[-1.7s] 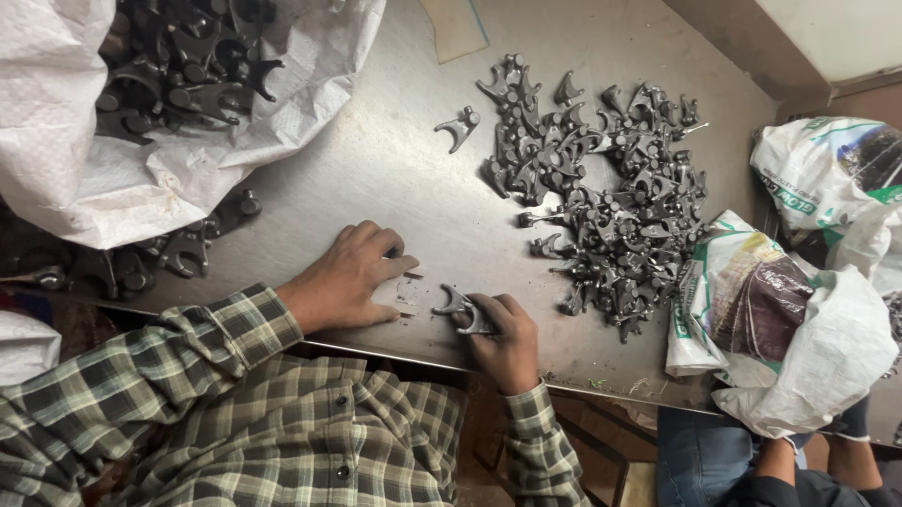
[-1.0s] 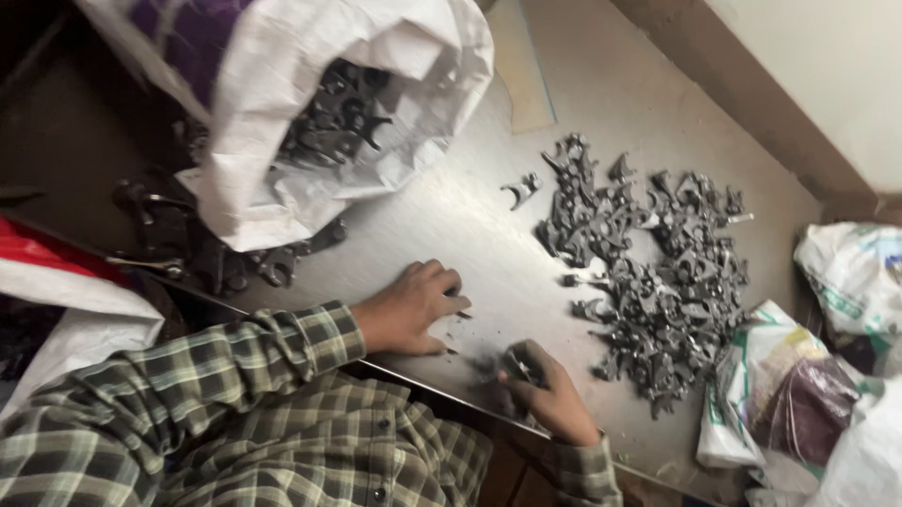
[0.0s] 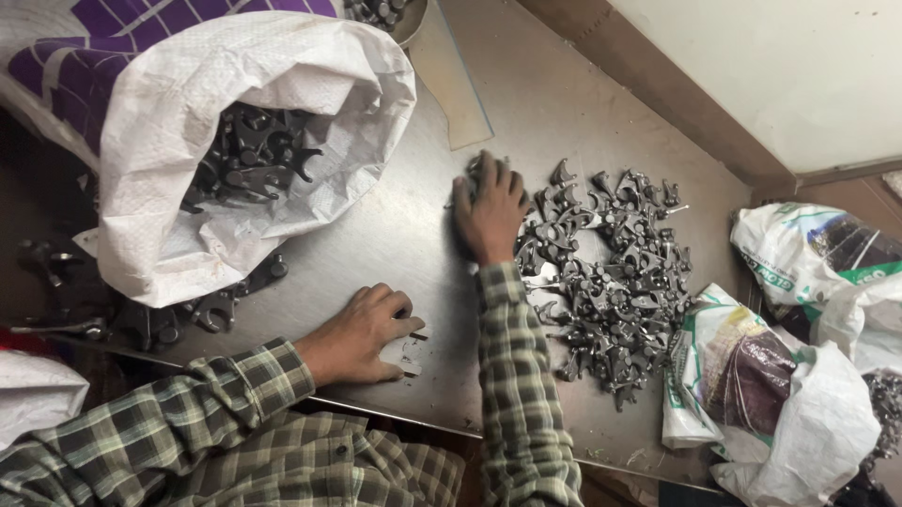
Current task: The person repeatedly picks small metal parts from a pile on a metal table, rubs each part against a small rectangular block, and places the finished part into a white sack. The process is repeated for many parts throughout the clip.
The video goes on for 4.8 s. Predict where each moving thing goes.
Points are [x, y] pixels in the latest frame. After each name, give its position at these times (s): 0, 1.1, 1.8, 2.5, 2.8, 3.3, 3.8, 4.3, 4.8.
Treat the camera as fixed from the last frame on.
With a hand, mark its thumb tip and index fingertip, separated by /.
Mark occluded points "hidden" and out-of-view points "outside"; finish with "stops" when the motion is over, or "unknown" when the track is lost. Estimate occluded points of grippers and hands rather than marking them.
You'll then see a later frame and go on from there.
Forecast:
grey metal shift fork: hidden [477, 330] [463, 364] [517, 349] [515, 345] [494, 388] hidden hidden hidden
grey metal shift fork: hidden [501, 306] [501, 306] [501, 306] [506, 321] [467, 366] [428, 358] [526, 325] [494, 366]
grey metal shift fork: hidden hidden [499, 273] [499, 273] [499, 273] [499, 273] [499, 273] [499, 273] [474, 347]
right hand: [453, 176]/[487, 145] [458, 320]/[475, 316] [458, 377]/[472, 356] [491, 336]/[508, 321] [490, 328]/[501, 320] [465, 381]/[481, 354] [424, 375]/[436, 346] [499, 312]/[514, 313] [471, 358]/[485, 339]

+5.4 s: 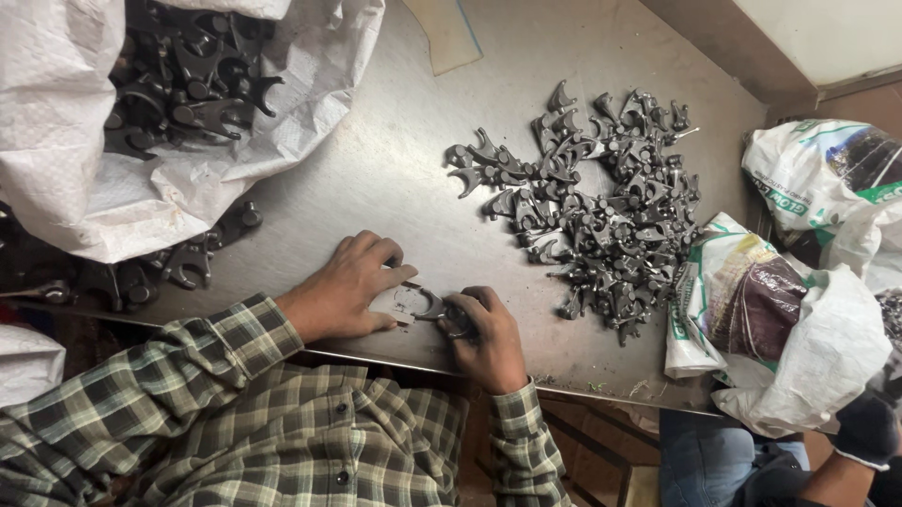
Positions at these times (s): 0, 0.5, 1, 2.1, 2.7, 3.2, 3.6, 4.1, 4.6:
grey metal shift fork: [435, 307] [495, 322] hidden hidden hidden hidden hidden hidden hidden
grey metal shift fork: hidden hidden hidden [482, 300] [459, 308] [428, 305] [421, 305] hidden hidden
grey metal shift fork: hidden hidden hidden [479, 265] [479, 265] [479, 265] [479, 265] [469, 284] [434, 308]
left hand: [393, 329]/[414, 272] [399, 322]/[421, 268] [404, 316]/[424, 267] [367, 319]/[385, 264] [376, 327]/[401, 265] [385, 330]/[408, 272] stops
right hand: [442, 319]/[448, 294] [484, 319]/[487, 301] [577, 261]/[589, 212] [464, 294]/[483, 286] [452, 324]/[474, 299] [428, 318]/[439, 297] [422, 321]/[430, 298] [463, 295]/[468, 283] [433, 320]/[444, 295]

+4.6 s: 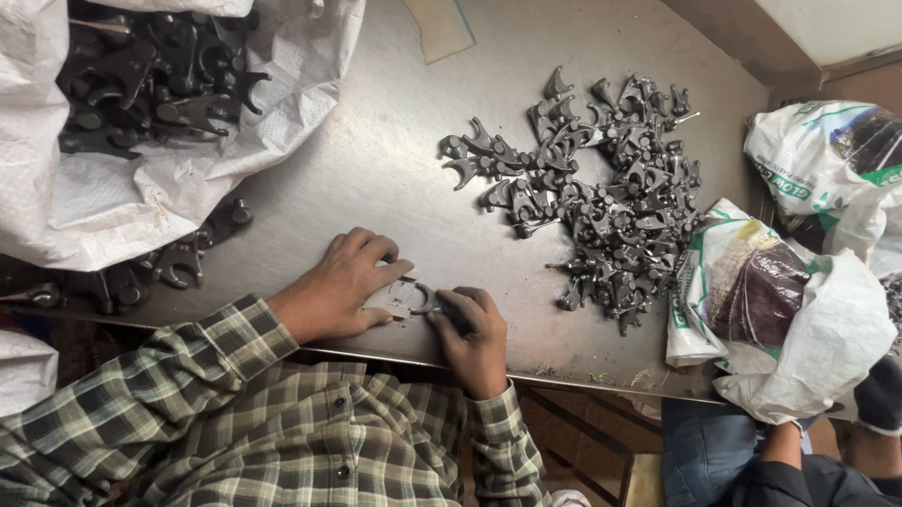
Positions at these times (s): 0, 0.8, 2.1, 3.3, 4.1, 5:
grey metal shift fork: [433, 301] [530, 294] hidden hidden hidden hidden
grey metal shift fork: hidden hidden hidden [481, 165] [448, 296] [431, 295]
right hand: [432, 313]/[443, 289] [549, 265]/[544, 267] [426, 311]/[440, 286] [480, 181]/[493, 137] [444, 307]/[455, 283] [431, 308]/[442, 286]

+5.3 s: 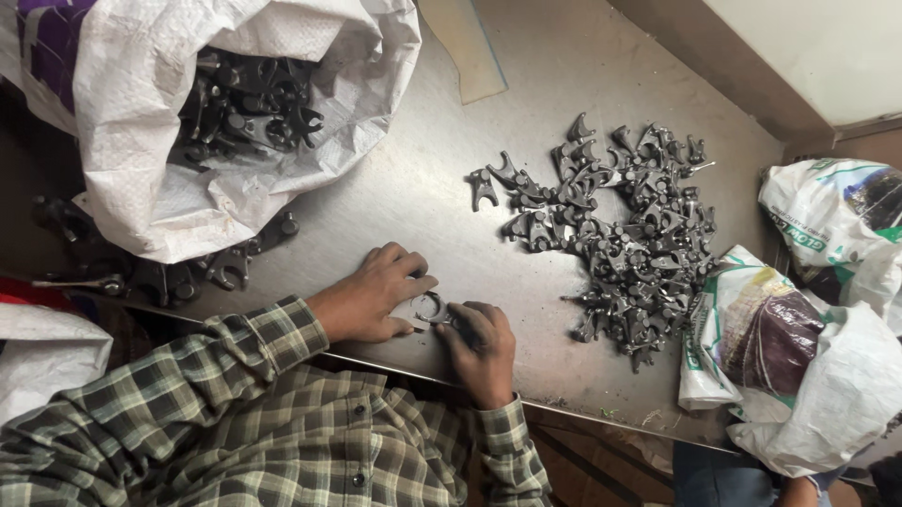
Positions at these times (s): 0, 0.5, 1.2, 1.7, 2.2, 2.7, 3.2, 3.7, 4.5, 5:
grey metal shift fork: [444, 314] [443, 325] [456, 332] [503, 361] [466, 374] [456, 372] [455, 369] [441, 373] [436, 364] [428, 364]
small flat rectangular metal block: [409, 310] [412, 317] [421, 322] [431, 308] stops
left hand: [409, 334]/[438, 281] [405, 348]/[436, 290] [417, 343]/[436, 297] [420, 344]/[433, 294] [451, 388]/[443, 378] [432, 374]/[432, 370] [434, 381]/[439, 354] [413, 384]/[406, 364] [412, 378]/[403, 349] [412, 354]/[405, 336]
right hand: [441, 325]/[454, 304] [439, 336]/[450, 322] [448, 339]/[461, 337] [493, 362]/[528, 349] [460, 380]/[509, 374] [450, 379]/[491, 368] [447, 378]/[489, 356] [441, 378]/[475, 349] [445, 366]/[471, 347] [418, 387]/[436, 351]

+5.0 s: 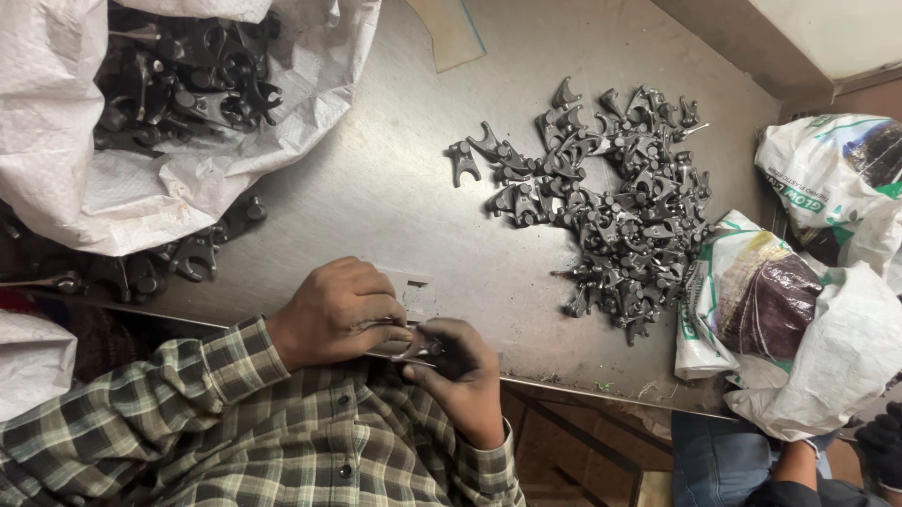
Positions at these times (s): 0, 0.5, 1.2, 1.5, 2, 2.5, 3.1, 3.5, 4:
grey metal shift fork: [417, 346] [455, 306] [491, 297] hidden hidden hidden hidden hidden hidden
grey metal shift fork: hidden hidden [507, 204] [495, 213] [463, 291] [440, 297] [474, 311] hidden hidden
left hand: [400, 338]/[392, 320] [388, 328]/[403, 264] [395, 326]/[417, 270] [385, 325]/[411, 266] [377, 323]/[400, 263] [387, 323]/[406, 270] [398, 318]/[416, 266] [411, 311]/[429, 263] [419, 304]/[436, 251]
right hand: [409, 370]/[426, 333] [454, 320]/[468, 296] [478, 301]/[484, 284] [481, 212]/[500, 188] [475, 296]/[477, 283] [442, 313]/[456, 293] [479, 318]/[490, 300] [611, 314]/[618, 295] [532, 263]/[526, 216]

